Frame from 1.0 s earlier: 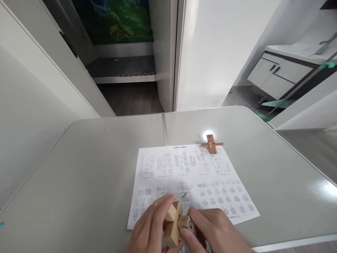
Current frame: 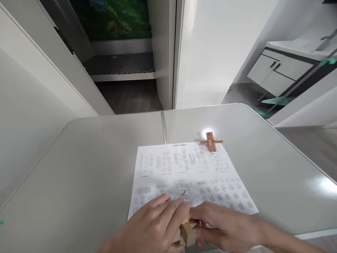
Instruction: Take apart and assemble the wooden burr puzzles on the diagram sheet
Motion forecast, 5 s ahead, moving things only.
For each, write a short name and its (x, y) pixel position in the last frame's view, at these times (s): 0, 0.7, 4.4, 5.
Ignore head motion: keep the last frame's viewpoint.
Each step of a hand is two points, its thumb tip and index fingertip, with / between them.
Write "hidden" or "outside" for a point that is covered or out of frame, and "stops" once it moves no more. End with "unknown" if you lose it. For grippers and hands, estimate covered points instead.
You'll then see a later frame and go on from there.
light wooden notched bar: (187, 233) (188, 234) (182, 232) (180, 235)
light wooden notched key bar: (179, 235) (177, 234) (172, 227) (171, 239)
left hand: (191, 235)/(190, 213) (194, 239)/(188, 215) outside/(177, 206) unknown
right hand: (194, 236)/(190, 247) (191, 237)/(197, 244) (196, 241)/(190, 228) (196, 242)/(187, 227)

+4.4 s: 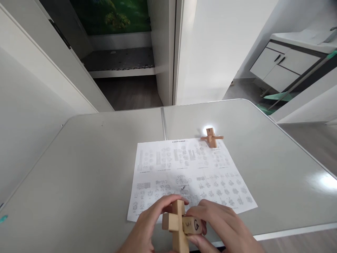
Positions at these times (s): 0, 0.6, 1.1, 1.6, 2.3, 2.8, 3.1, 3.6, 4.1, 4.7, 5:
light wooden notched bar: (180, 226) (177, 229) (173, 226) (173, 225) (171, 209) (168, 206) (148, 183) (138, 159) (140, 151) (141, 155) (137, 152)
light wooden notched bar marked G: (190, 226) (187, 226) (182, 225) (180, 221) (177, 214) (176, 207) (177, 191) (161, 163) (158, 168) (160, 164) (161, 162)
light wooden notched key bar: (170, 221) (168, 233) hidden hidden (164, 211) (162, 205) (178, 193) (163, 168) (161, 173) (162, 170) (163, 168)
right hand: (193, 235)/(188, 222) (193, 236)/(185, 222) (186, 234)/(178, 220) (187, 228)/(180, 224) (185, 215)/(177, 206) (183, 207)/(176, 202) (186, 197)/(181, 193) (167, 167)/(167, 168) (164, 170)/(166, 175) (166, 167)/(168, 172) (167, 166)/(170, 171)

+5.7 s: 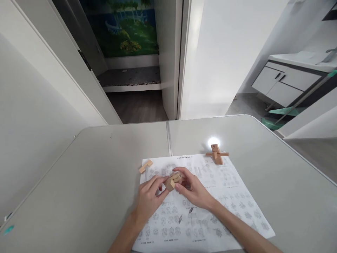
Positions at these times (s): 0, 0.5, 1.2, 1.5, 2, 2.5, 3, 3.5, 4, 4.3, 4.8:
light wooden notched key bar: (176, 179) (175, 181) (174, 182) (173, 182) (173, 186) (173, 183) (173, 184) (172, 181) stops
left hand: (167, 184)/(169, 181) (166, 183)/(167, 179) (167, 184)/(164, 191) (167, 184)/(163, 192) (168, 186)/(165, 190) (169, 187)/(164, 193) (168, 185)/(164, 194) (168, 182)/(169, 193) (170, 181)/(166, 191) (168, 180)/(164, 191) (167, 182)/(169, 191)
right hand: (174, 184)/(172, 172) (174, 187)/(171, 172) (175, 186)/(171, 170) (175, 188)/(173, 166) (177, 186)/(171, 171) (176, 192)/(172, 197) (176, 190)/(171, 195) (176, 189)/(169, 191) (175, 183)/(172, 189) stops

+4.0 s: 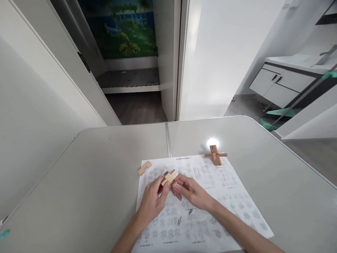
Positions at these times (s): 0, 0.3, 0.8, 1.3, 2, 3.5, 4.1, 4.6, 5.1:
light wooden notched bar marked G: (170, 178) (169, 178) (169, 178) (168, 179) (162, 171) hidden (146, 171) stops
light wooden notched key bar: (171, 179) (170, 179) (170, 180) (170, 180) (170, 176) hidden hidden (148, 175) (148, 175)
brown wooden notched plate: (215, 155) (215, 155) (215, 155) (215, 155) (215, 155) hidden hidden (187, 168) (174, 177)
brown wooden slotted plate: (215, 155) (215, 155) (215, 155) (215, 155) (215, 155) (215, 155) (200, 163) (186, 169) (174, 177)
brown wooden notched plate: (216, 155) (216, 155) (216, 155) (216, 155) (216, 155) hidden (208, 153) (188, 169) (172, 176)
left hand: (169, 183)/(165, 192) (168, 182)/(163, 193) (167, 183)/(168, 192) (167, 184)/(165, 192) (161, 177)/(159, 183) (150, 176)/(159, 170) (161, 183)/(168, 182) (172, 190)/(173, 181) (168, 184)/(167, 195)
right hand: (174, 185)/(172, 190) (174, 185)/(172, 193) (173, 184)/(172, 192) (172, 182)/(176, 195) (173, 178)/(175, 186) (205, 159)/(203, 152) (214, 157)/(206, 149) (196, 160)/(196, 156) (183, 172)/(179, 170)

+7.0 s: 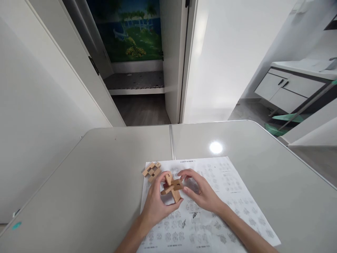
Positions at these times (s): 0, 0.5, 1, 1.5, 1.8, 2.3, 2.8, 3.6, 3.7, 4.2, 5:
brown wooden notched plate: (177, 185) (175, 193) (177, 195) (178, 194) (177, 193) (172, 195) (156, 173) (163, 169) stops
brown wooden slotted plate: (173, 189) (176, 191) (176, 191) (177, 192) (177, 190) (176, 192) (178, 191) (183, 180) (183, 180) (178, 188) (174, 190)
brown wooden notched plate: (172, 188) (175, 189) (175, 189) (176, 189) (178, 188) (177, 189) (179, 189) (184, 179) (184, 179) (179, 186) (185, 184)
left hand: (179, 199)/(169, 173) (182, 204)/(173, 175) (179, 201)/(175, 175) (182, 204)/(176, 176) (182, 206)/(174, 174) (178, 195)/(171, 173) (160, 175)/(154, 166) (167, 193)/(176, 188) (162, 190)/(173, 187) (183, 205)/(172, 173) (177, 201)/(173, 174)
right hand: (184, 187)/(179, 178) (182, 185)/(188, 195) (183, 185)/(189, 195) (182, 185)/(188, 196) (185, 182)/(192, 194) (184, 184)/(191, 195) (186, 182)/(193, 193) (192, 171)/(198, 183) (192, 172)/(198, 183) (187, 178)/(193, 190) (190, 174)/(199, 184)

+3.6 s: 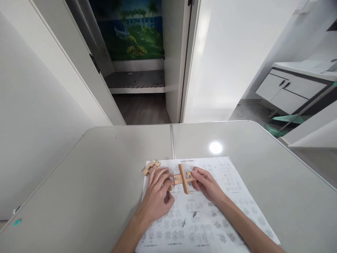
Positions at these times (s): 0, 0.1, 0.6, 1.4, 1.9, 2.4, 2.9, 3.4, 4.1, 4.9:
brown wooden slotted plate: (184, 179) (183, 179) (179, 186) (175, 189) (173, 185) (175, 186) (171, 174) (169, 168) stops
brown wooden notched plate: (184, 178) (184, 178) (179, 185) (185, 182) (192, 170) (187, 177) (184, 185) (176, 190) (169, 178) (169, 178)
left hand: (167, 192)/(176, 187) (162, 189)/(173, 186) (182, 203)/(172, 172) (177, 200)/(174, 173) (176, 195)/(170, 171) (178, 196)/(175, 171) (171, 183)/(174, 169) (181, 201)/(184, 192) (175, 195)/(179, 198) (178, 201)/(181, 207)
right hand: (192, 171)/(198, 182) (192, 171)/(198, 183) (187, 177)/(193, 189) (190, 173)/(199, 183) (199, 162)/(208, 175) (192, 166)/(193, 174) (187, 173)/(185, 173) (185, 178)/(181, 179) (186, 179)/(183, 182) (185, 179)/(183, 182)

